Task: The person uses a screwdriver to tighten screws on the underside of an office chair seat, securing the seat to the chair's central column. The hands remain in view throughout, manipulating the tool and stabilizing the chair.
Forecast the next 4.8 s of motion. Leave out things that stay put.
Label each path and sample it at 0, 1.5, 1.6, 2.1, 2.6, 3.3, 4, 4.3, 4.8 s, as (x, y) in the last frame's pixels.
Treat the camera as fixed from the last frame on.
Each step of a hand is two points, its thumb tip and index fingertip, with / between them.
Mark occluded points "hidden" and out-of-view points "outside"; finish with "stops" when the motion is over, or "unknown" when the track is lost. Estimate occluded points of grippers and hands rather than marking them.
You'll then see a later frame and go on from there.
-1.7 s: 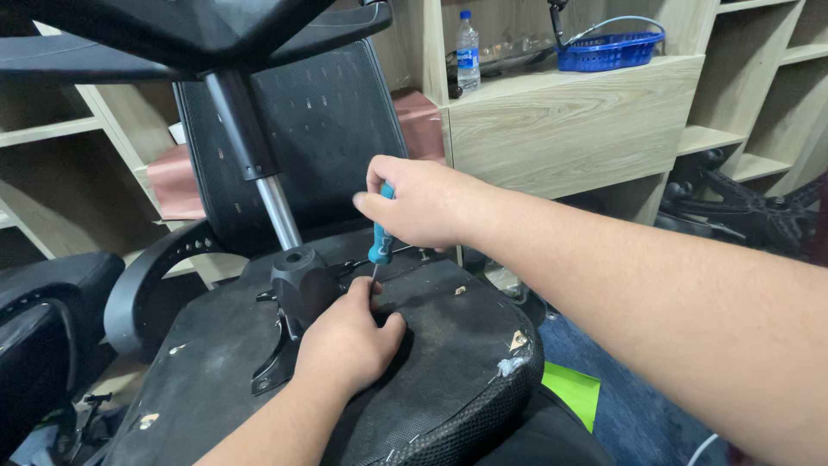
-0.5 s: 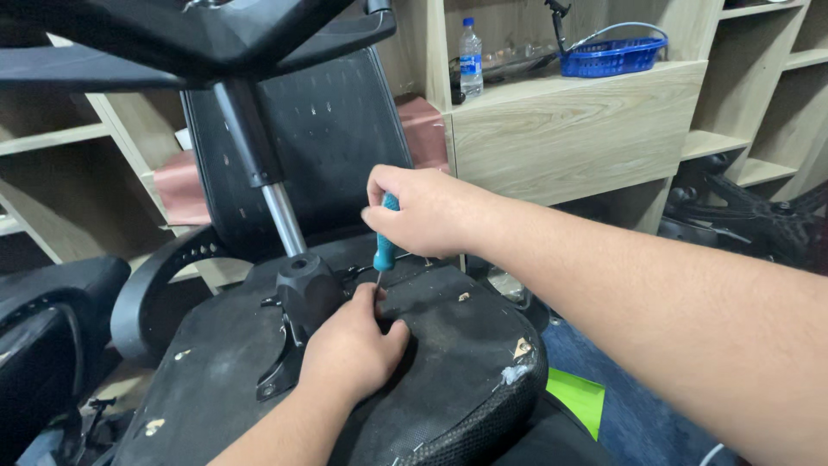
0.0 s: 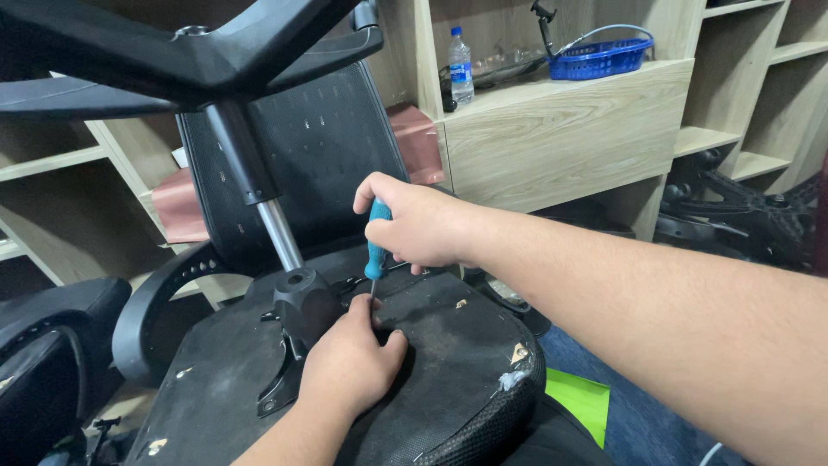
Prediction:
right hand: (376, 233)/(366, 214) (363, 224)/(361, 206) (351, 216)/(361, 207) (366, 213)/(374, 217) (360, 213)/(375, 217) (372, 236)/(368, 220) (356, 225)/(374, 231) (366, 245)/(363, 227) (375, 243)/(367, 227)

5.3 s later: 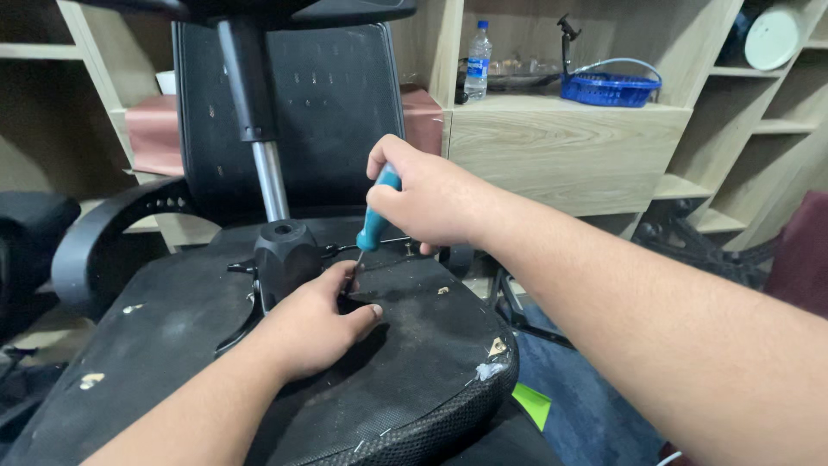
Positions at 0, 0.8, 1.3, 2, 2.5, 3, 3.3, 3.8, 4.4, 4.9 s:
right hand: (375, 199)/(377, 181) (370, 192)/(372, 185) (365, 194)/(374, 184) (360, 190)/(373, 199) (359, 197)/(372, 197) (371, 203)/(365, 190) (371, 200)/(371, 195) (362, 197)/(365, 189) (366, 205)/(371, 188) (359, 191)/(370, 171)

